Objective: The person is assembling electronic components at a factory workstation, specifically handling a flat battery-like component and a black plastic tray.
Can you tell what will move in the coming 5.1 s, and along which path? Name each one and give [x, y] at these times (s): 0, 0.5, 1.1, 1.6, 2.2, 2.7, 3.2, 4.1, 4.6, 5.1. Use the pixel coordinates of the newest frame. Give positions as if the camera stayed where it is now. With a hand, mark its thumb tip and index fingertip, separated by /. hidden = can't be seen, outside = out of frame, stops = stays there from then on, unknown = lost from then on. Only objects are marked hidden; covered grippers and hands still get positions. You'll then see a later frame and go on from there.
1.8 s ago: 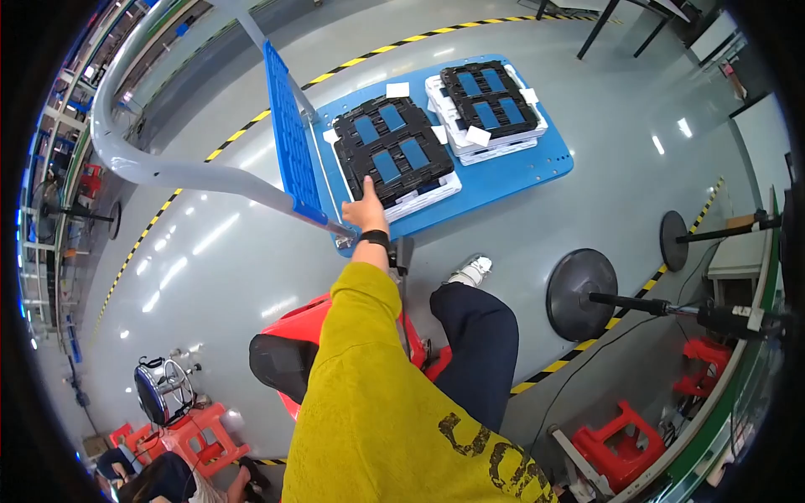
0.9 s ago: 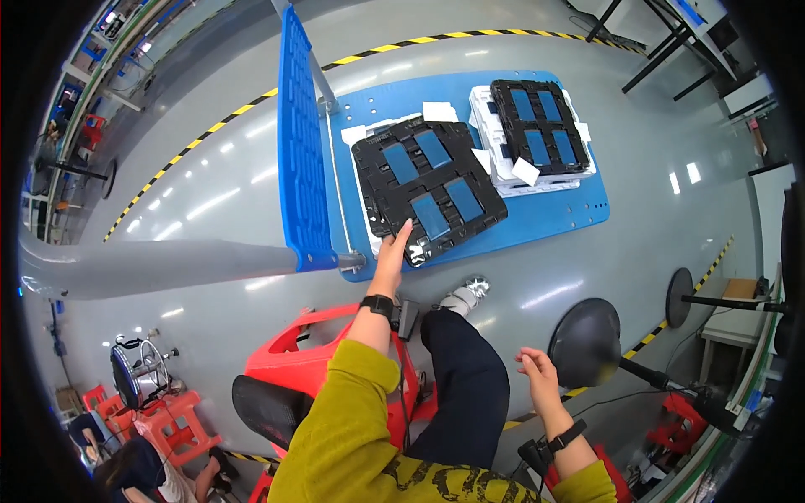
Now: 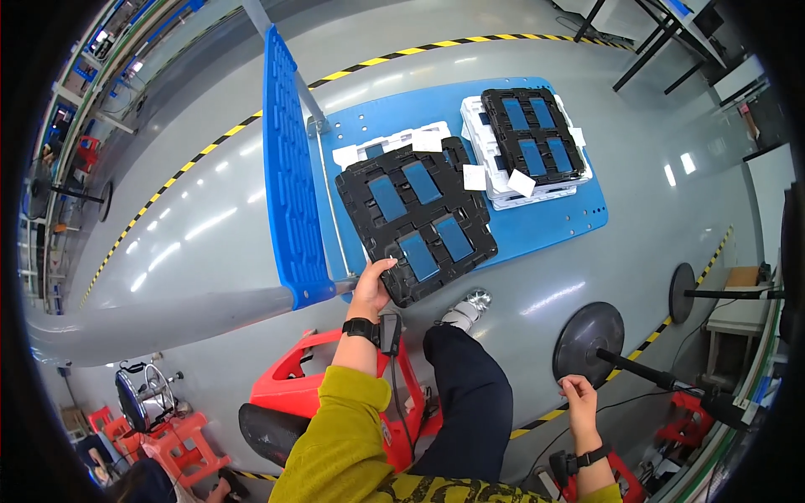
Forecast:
black tray with four blue batteries: [416, 220] [417, 203] [547, 348] hidden hidden hidden outside outside outside outside
left hand: [389, 257]/[389, 248] [382, 244]/[384, 241] [423, 365]/[439, 338] outside unknown
right hand: [564, 382]/[563, 381] [566, 380]/[568, 375] [603, 412]/[572, 390] unknown

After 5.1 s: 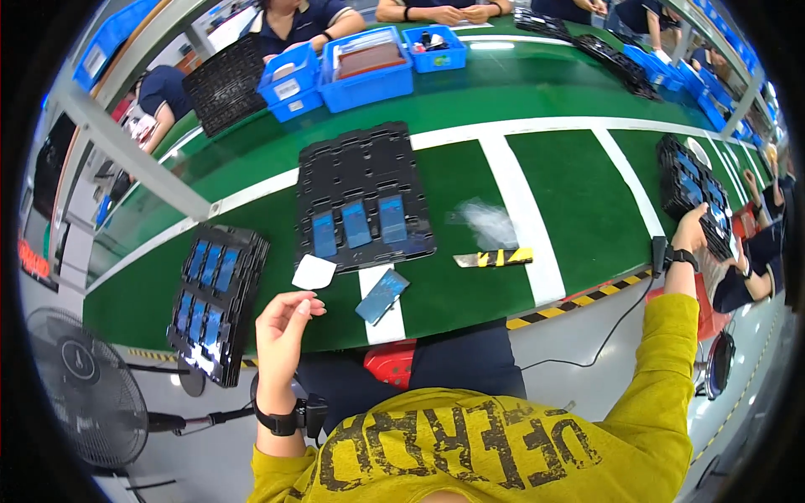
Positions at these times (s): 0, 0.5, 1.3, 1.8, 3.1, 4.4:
black tray with four blue batteries: [694, 192] [697, 190] [723, 236] [731, 260] [731, 260] hidden
flat battery with blue film: [382, 296] [382, 296] [382, 296] [382, 296] [375, 212] [370, 227]
blade with yellow-black taped handle: [496, 258] [496, 258] [496, 258] [486, 266] [420, 159] [411, 231]
left hand: [307, 304]/[312, 296] [343, 309]/[335, 295] [210, 352]/[191, 353] [318, 321]/[292, 302] [376, 220]/[394, 211] [379, 238]/[373, 243]
right hand: [700, 201]/[700, 246] [704, 208]/[702, 221] [689, 197]/[690, 186] [496, 272]/[490, 259] [393, 182]/[400, 184] [398, 255]/[432, 232]

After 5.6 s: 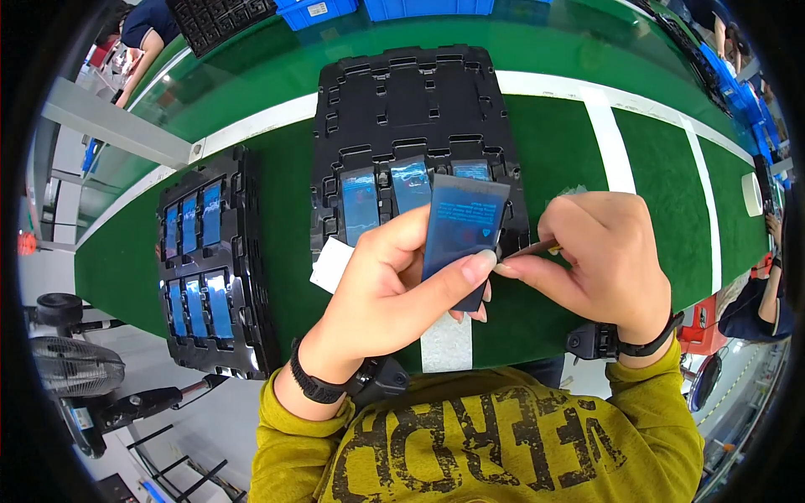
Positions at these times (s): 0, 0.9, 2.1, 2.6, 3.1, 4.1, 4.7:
blade with yellow-black taped handle: [541, 249] [536, 237] [539, 243] [527, 249] [523, 253] [522, 256] hidden
left hand: [482, 273]/[489, 239] [482, 241]/[488, 223] [473, 219]/[488, 228] [482, 230]/[489, 233] [484, 242]/[478, 258] [484, 247]/[475, 261] [484, 247]/[474, 263]
right hand: [512, 265]/[569, 248] [511, 259]/[558, 239] [514, 266]/[543, 247] [501, 274]/[552, 253] [504, 275]/[546, 255] [501, 278]/[546, 256] unknown

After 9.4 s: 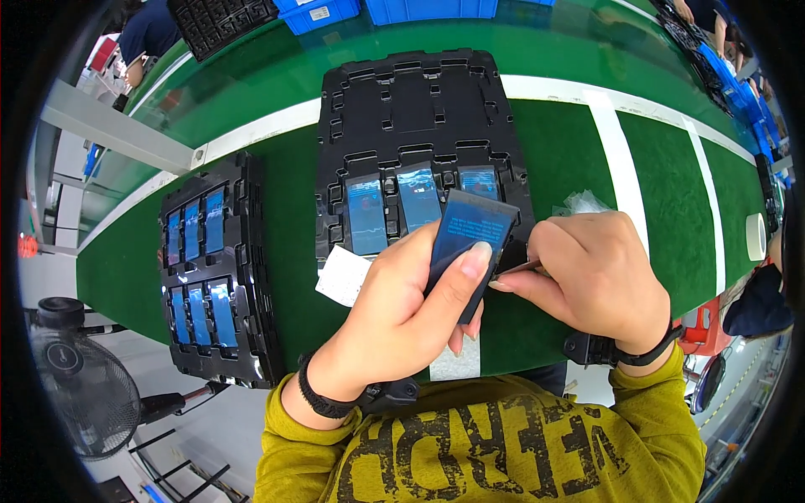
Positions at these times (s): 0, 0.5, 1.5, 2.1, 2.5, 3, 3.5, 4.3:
flat battery with blue film: [468, 253] [471, 258] [610, 217] [685, 125] [715, 125] [722, 157] [674, 136] [646, 173]
blade with yellow-black taped handle: [528, 267] [526, 274] [760, 271] [780, 238] [774, 231] [754, 241] [746, 220] [690, 232]
left hand: [481, 249]/[486, 265] [482, 260]/[490, 267] [748, 203]/[635, 212] [724, 201]/[691, 102] [747, 192]/[731, 106] [782, 202]/[728, 168] [751, 187]/[699, 155] [711, 187]/[652, 220]
right hand: [502, 285]/[553, 264] [504, 291]/[553, 269] [689, 331]/[695, 316] [746, 275]/[742, 269] [733, 272]/[735, 252] [717, 272]/[727, 264] [701, 249]/[715, 239] [648, 306]/[699, 235]

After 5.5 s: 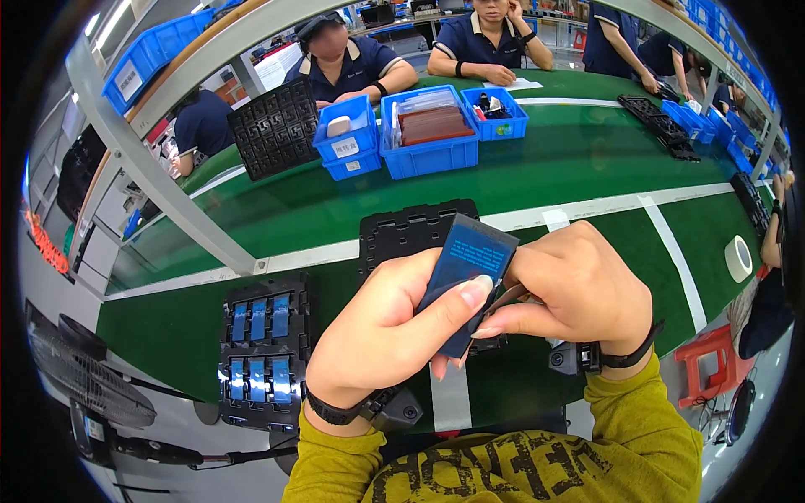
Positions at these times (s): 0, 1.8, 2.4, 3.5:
right hand: [484, 334]/[527, 291] [492, 324]/[541, 285] [492, 317]/[541, 284] [493, 324]/[544, 290]

